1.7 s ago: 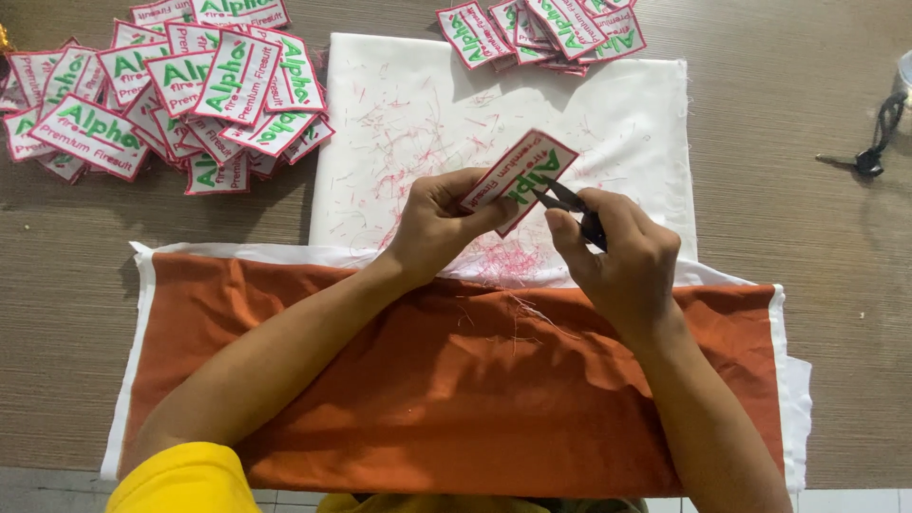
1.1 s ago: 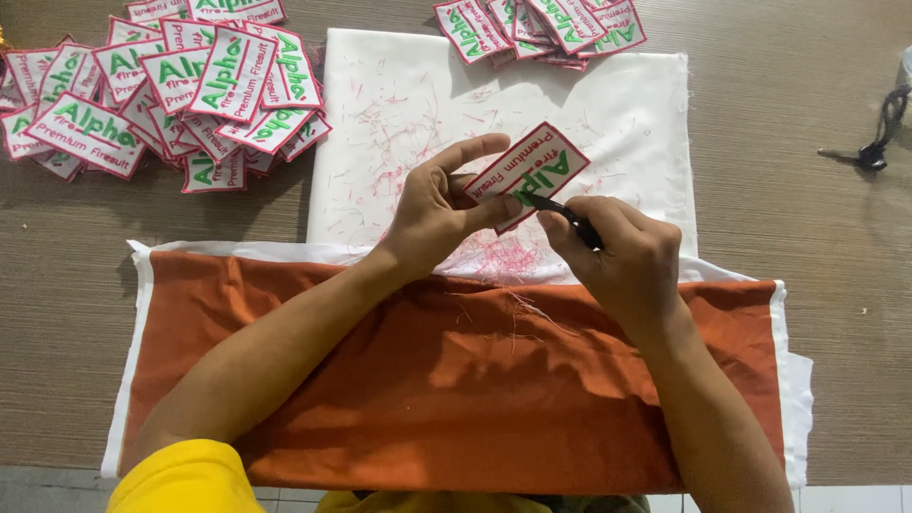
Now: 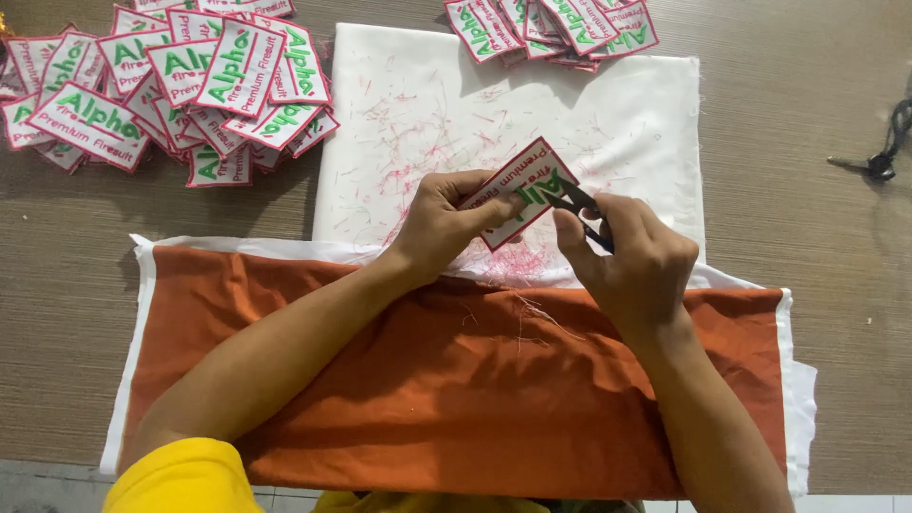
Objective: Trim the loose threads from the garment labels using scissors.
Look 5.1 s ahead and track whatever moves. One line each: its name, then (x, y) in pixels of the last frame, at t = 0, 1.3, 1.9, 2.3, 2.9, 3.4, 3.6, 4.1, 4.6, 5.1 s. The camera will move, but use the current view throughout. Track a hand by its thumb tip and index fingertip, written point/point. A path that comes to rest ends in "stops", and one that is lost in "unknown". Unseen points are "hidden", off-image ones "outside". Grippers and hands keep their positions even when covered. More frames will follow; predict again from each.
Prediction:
black thread snips: (584, 212) (576, 210) (574, 208) (572, 211) (574, 220) (587, 221) (603, 192) (632, 170) (627, 167) (626, 175)
red-edged Alpha garment label: (519, 192) (518, 194) (518, 196) (520, 200) (520, 203) (520, 205) (519, 208) (529, 205) (544, 184) (533, 191)
left hand: (532, 207)/(535, 185) (522, 206)/(526, 190) (526, 209)/(528, 191) (524, 209)/(529, 193) (522, 206)/(525, 199) (523, 206)/(525, 202) (528, 208)/(529, 205) (532, 213)/(529, 210) (495, 244)/(508, 199) (516, 196)/(526, 177)
right hand: (554, 207)/(589, 211) (551, 208)/(585, 207) (551, 204)/(582, 206) (547, 209)/(578, 209) (547, 218)/(573, 222) (556, 207)/(576, 222) (562, 202)/(584, 197) (595, 176)/(586, 167) (585, 162)/(577, 176) (584, 170)/(577, 165)

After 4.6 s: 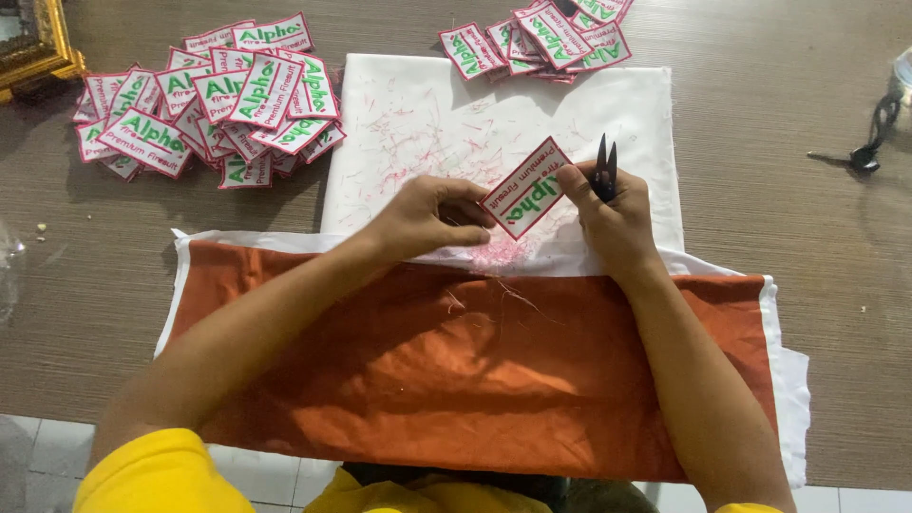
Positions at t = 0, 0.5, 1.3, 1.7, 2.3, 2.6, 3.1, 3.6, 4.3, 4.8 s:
black thread snips: (604, 171) (603, 178) (615, 159) (607, 161) (656, 157) (629, 172) (619, 175) (558, 211) (578, 196) (577, 202)
red-edged Alpha garment label: (529, 188) (519, 194) (305, 90) stops
red-edged Alpha garment label: hidden hidden hidden hidden hidden hidden hidden (519, 201) (530, 192) (537, 199)
bunch of Alpha garment labels: (540, 44) (540, 44) (540, 44) (542, 35) (567, 91) (549, 153) stops
left hand: (487, 243)/(499, 203) (504, 200)/(513, 183) (466, 85)/(467, 30) (539, 79)/(576, 22) (533, 108)/(571, 89) (505, 187)/(547, 142) (493, 116)/(489, 108) (519, 145)/(526, 142) (516, 167)/(522, 152) (518, 177)/(520, 160)
right hand: (566, 168)/(561, 182) (564, 175)/(560, 172) (590, 154)/(561, 173) (587, 157)/(557, 174) (642, 141)/(594, 164) (615, 144)/(583, 169) (597, 154)/(577, 173) (521, 214)/(539, 178) (546, 183)/(540, 201) (546, 190)/(556, 178)

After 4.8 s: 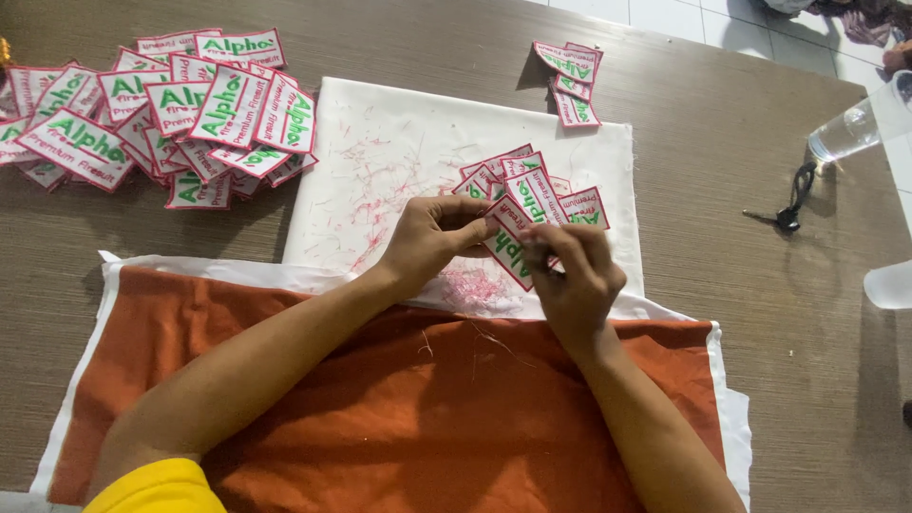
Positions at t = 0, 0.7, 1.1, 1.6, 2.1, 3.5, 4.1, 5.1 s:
black thread snips: (553, 247) (553, 257) (551, 257) (536, 243) (534, 241) (566, 245) (548, 249) (550, 235)
red-edged Alpha garment label: (516, 242) (518, 273) (512, 274) (501, 245) (507, 255) (515, 259) (504, 251) (500, 219)
left hand: (498, 220)/(500, 204) (504, 251)/(518, 232) (503, 247)/(511, 236) (487, 217)/(492, 209) (493, 227)/(502, 219) (493, 230)/(504, 220) (434, 170)/(441, 136) (506, 225)/(499, 206)
right hand: (525, 235)/(535, 224) (531, 232)/(531, 237) (534, 232)/(534, 242) (522, 236)/(540, 231) (518, 242)/(537, 235) (528, 241)/(537, 234) (527, 243)/(536, 260) (514, 237)/(524, 259)

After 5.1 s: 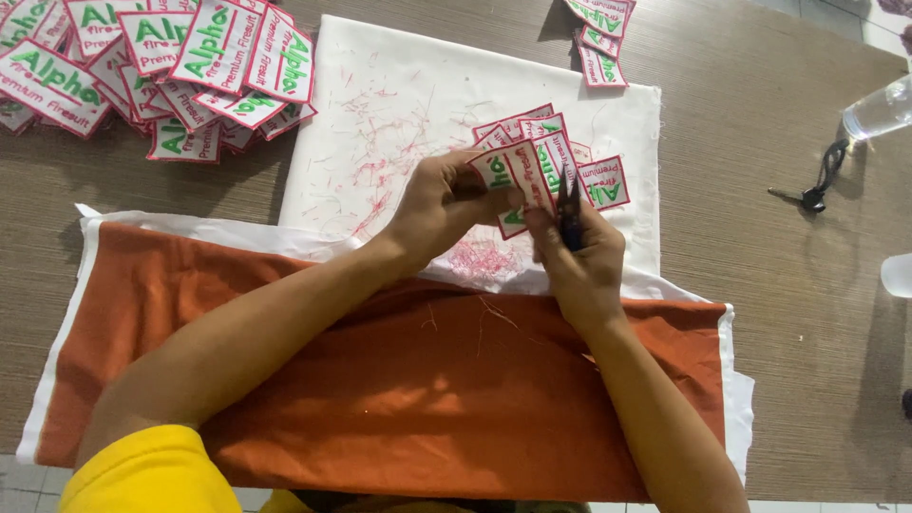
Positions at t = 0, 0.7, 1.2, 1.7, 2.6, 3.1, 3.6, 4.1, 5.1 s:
black thread snips: (569, 208) (615, 221) (606, 223) (616, 217) (589, 218) (576, 222) (566, 224) (573, 224) (578, 237)
red-edged Alpha garment label: (514, 188) (495, 169) (504, 183) (510, 196) (514, 195) (496, 165) (498, 169) (510, 167) (529, 181)
left hand: (522, 195)/(515, 174) (512, 173)/(500, 156) (520, 196)/(514, 166) (519, 203)/(513, 188) (528, 198)/(523, 184) (517, 203)/(499, 157) (526, 206)/(514, 175) (524, 209)/(520, 164) (528, 217)/(538, 182)
right hand: (528, 208)/(538, 232) (589, 206)/(562, 230) (570, 206)/(587, 188) (593, 200)/(569, 221) (567, 208)/(561, 211) (553, 227)/(579, 210) (540, 220)/(567, 216) (547, 220)/(575, 211) (535, 221)/(547, 228)

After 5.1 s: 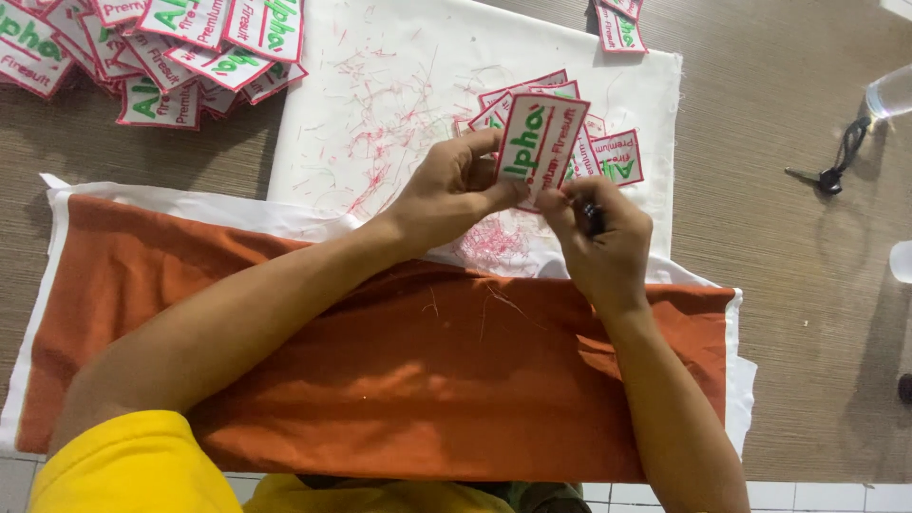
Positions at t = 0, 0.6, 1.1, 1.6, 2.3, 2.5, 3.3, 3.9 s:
black thread snips: (589, 214) (691, 189) (627, 188) (609, 193) hidden hidden (585, 208) (587, 209)
red-edged Alpha garment label: (540, 151) (487, 121) (513, 177) (516, 187) (505, 197) (506, 203) (506, 208) (510, 220)
left hand: (538, 191)/(551, 152) (511, 157)/(504, 129) (542, 185)/(518, 174) (542, 186)/(531, 114) (540, 171)/(540, 160) (540, 177)/(542, 170) (537, 180)/(542, 166) (523, 152)/(527, 151)
right hand: (543, 195)/(556, 203) (668, 171)/(632, 188) (605, 174)/(578, 187) (569, 179)/(573, 182) (576, 183)/(560, 220) (565, 185)/(551, 212) (557, 193)/(557, 203) (564, 190)/(567, 208)

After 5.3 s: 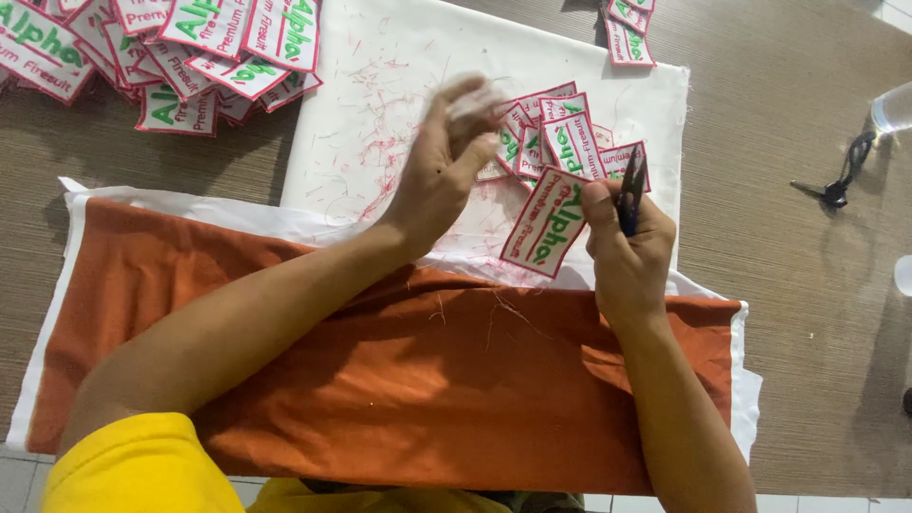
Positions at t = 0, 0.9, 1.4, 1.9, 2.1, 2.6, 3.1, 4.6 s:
black thread snips: (630, 192) (589, 207) (586, 218) (578, 217) (598, 215) (587, 218) (666, 193) (580, 204)
red-edged Alpha garment label: (546, 222) (531, 217) (527, 213) (517, 229) (512, 224) (508, 214) (588, 205) (562, 160)
left hand: (493, 143)/(486, 82) (530, 188)/(533, 124) (528, 180)/(520, 122) (527, 195)/(531, 125) (522, 193)/(523, 112) (521, 191)/(522, 112) (547, 260)/(556, 256) (543, 187)/(541, 166)
right hand: (594, 189)/(586, 203) (563, 198)/(581, 195) (555, 213)/(584, 210) (551, 209)/(570, 206) (579, 200)/(588, 210) (569, 201)/(576, 217) (647, 182)/(628, 194) (561, 203)/(591, 190)

